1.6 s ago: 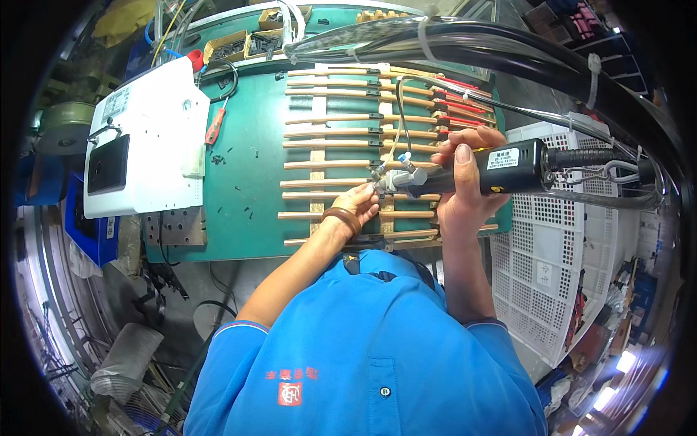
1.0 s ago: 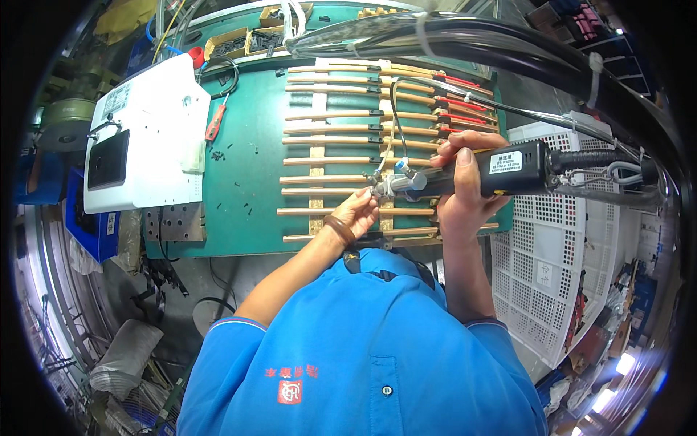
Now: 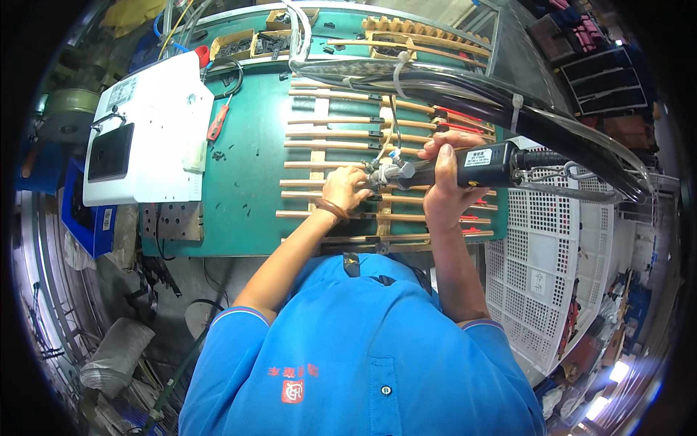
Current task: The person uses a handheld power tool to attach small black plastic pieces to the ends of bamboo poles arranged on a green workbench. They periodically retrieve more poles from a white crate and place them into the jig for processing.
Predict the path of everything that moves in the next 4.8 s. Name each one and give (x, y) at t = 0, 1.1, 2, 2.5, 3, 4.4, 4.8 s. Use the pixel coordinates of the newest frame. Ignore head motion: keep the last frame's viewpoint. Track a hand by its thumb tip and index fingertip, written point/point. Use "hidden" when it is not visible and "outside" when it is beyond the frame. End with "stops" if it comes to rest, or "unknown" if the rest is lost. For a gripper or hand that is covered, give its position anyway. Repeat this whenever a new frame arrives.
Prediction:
black electric screwdriver: (450, 170) (428, 175) (478, 144) (470, 138) (455, 143) (423, 149) (417, 139)
left hand: (368, 193)/(364, 179) (354, 188)/(353, 176) (314, 176)/(314, 171) (236, 199)/(235, 195) (371, 174)/(371, 162) (351, 170)/(351, 164) (351, 166)/(354, 162)
right hand: (442, 147)/(451, 135) (415, 168)/(445, 150) (491, 112)/(504, 91) (491, 106)/(503, 86) (462, 116)/(476, 101) (419, 129)/(445, 116) (404, 119)/(415, 114)

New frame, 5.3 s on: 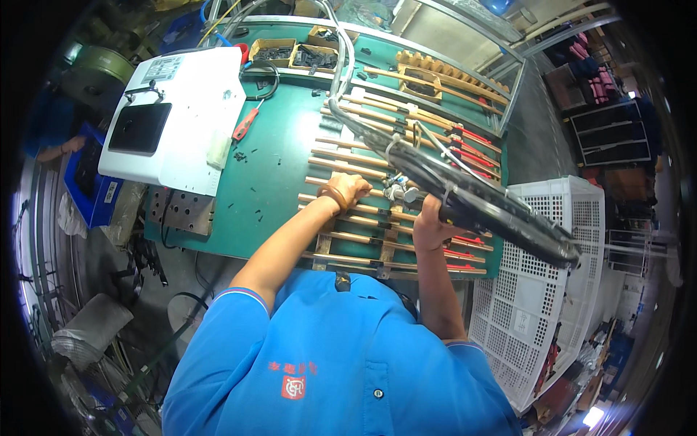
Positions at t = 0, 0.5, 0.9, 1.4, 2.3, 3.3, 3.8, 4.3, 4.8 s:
black electric screwdriver: (433, 199) (441, 198) (439, 195) (501, 174) (454, 169) (455, 173) (454, 173) (453, 170) (450, 156)
left hand: (357, 197)/(364, 188) (369, 190)/(372, 185) (367, 193)/(370, 187) (368, 189)/(371, 184) (384, 184)/(384, 176) (388, 184)/(386, 175) (388, 184)/(386, 176) (389, 183)/(387, 177) (370, 178)/(374, 168)
right hand: (425, 189)/(446, 180) (447, 183)/(473, 176) (446, 179)/(454, 177) (520, 142)/(533, 130) (453, 157)/(481, 152) (462, 163)/(476, 155) (463, 163)/(474, 159) (462, 156)/(475, 155) (449, 142)/(463, 134)

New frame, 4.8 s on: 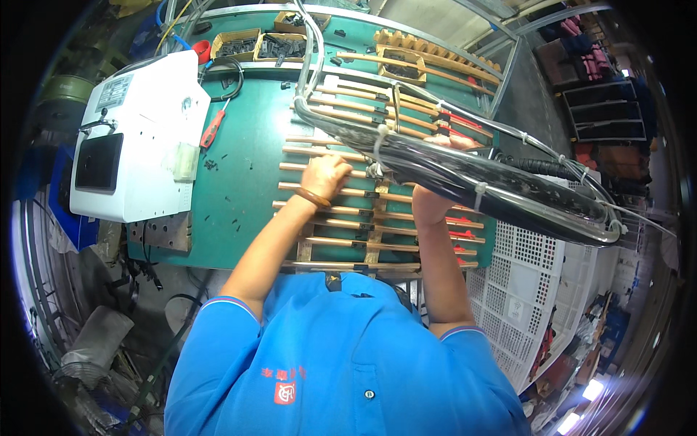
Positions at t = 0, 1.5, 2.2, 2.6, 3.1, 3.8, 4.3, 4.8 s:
black electric screwdriver: (432, 163) (440, 150) (435, 155) (435, 152) (433, 143) (484, 122) (455, 124) (447, 122)
left hand: (348, 175)/(351, 166) (365, 164)/(366, 156) (363, 166)/(365, 157) (364, 167)/(365, 158) (349, 159)/(353, 156) (357, 153)/(360, 145) (365, 155)/(366, 146) (366, 153)/(366, 144)
right hand: (431, 147)/(447, 137) (447, 128)/(462, 122) (449, 139)/(456, 130) (442, 131)/(460, 125) (439, 131)/(449, 121) (500, 91)/(514, 84) (461, 103)/(470, 98) (453, 104)/(464, 99)

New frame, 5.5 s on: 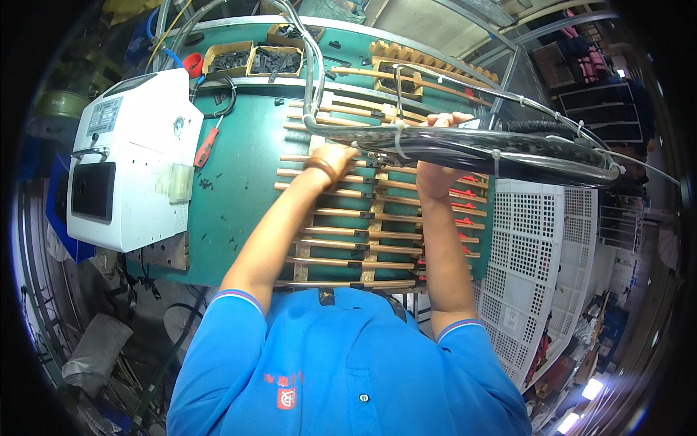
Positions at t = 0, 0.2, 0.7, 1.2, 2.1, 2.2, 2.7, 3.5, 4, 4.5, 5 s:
black electric screwdriver: (436, 141) (424, 136) (463, 121) (448, 108) (437, 114) (437, 114) (425, 108) (470, 86) (454, 95) (434, 90) (427, 88)
left hand: (351, 164)/(352, 156) (344, 165)/(343, 160) (347, 161)/(348, 157) (363, 147)/(355, 137) (365, 147)/(359, 132) (365, 147)/(359, 133) (345, 137)/(346, 132) (357, 128)/(361, 118) (363, 136)/(359, 125) (354, 130)/(356, 128) (357, 123)/(363, 121)
right hand: (436, 124)/(450, 119) (426, 121)/(437, 115) (473, 89)/(485, 80) (455, 95)/(463, 88) (423, 107)/(443, 95) (424, 109)/(443, 94) (422, 94)/(434, 87) (477, 57)/(493, 50) (451, 79)/(461, 75) (445, 78)/(454, 71) (426, 79)/(438, 75)

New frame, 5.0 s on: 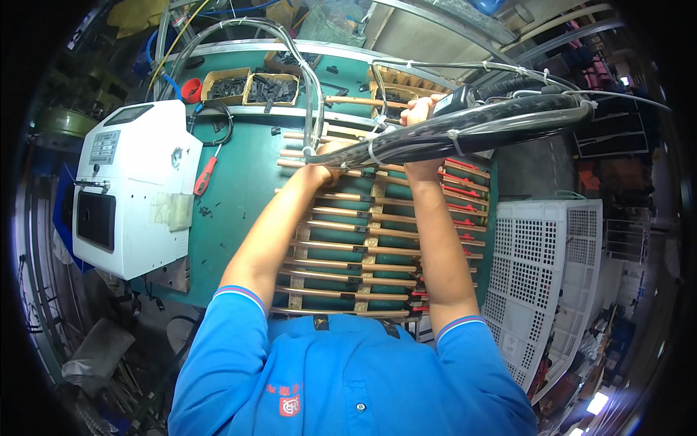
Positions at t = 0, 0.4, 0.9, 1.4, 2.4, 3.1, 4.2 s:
black electric screwdriver: (420, 121) (404, 127) (463, 109) (441, 105) (423, 100) (414, 106) (415, 100)
left hand: (355, 151)/(361, 148) (346, 163)/(350, 155) (351, 143)/(350, 134) (364, 152)/(362, 141) (362, 144)/(362, 133) (349, 149)/(351, 144) (349, 150)/(350, 145)
right hand: (420, 112)/(432, 106) (428, 131)/(418, 105) (467, 74)/(485, 70) (438, 90)/(453, 83) (416, 94)/(425, 83) (434, 110)/(427, 92) (407, 96)/(412, 79)

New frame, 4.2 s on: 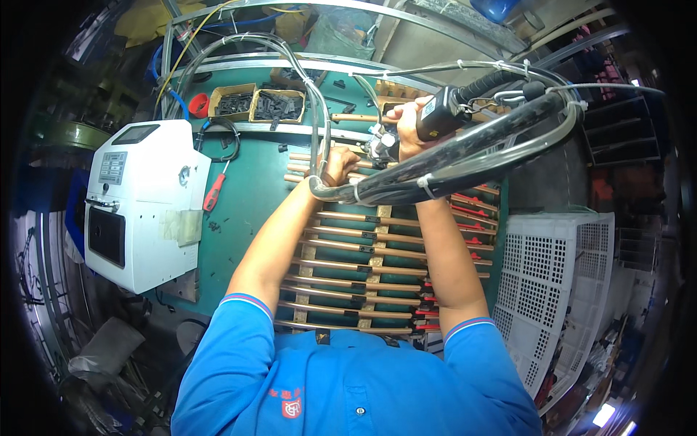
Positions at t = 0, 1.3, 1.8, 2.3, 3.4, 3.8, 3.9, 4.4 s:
black electric screwdriver: (411, 129) (443, 153) (469, 52) (456, 35) (465, 67) stops
bunch of bamboo poles with red and black fittings: (382, 233) (382, 233) (382, 233) (382, 233) (385, 256) (388, 255) (386, 248) (386, 256)
left hand: (355, 166)/(357, 161) (280, 308)/(283, 302) (330, 330)/(332, 322) (369, 338)/(368, 331) (398, 288)/(398, 290) (390, 292)/(396, 292) (391, 289)/(397, 286) (389, 282)/(387, 275)
right hand: (406, 119)/(412, 100) (453, 93)/(466, 84) (464, 34)/(465, 39) (454, 10)/(460, 13) (409, 198)/(409, 159) (411, 197)/(406, 172) (411, 197)/(409, 177) (412, 239)/(399, 212)

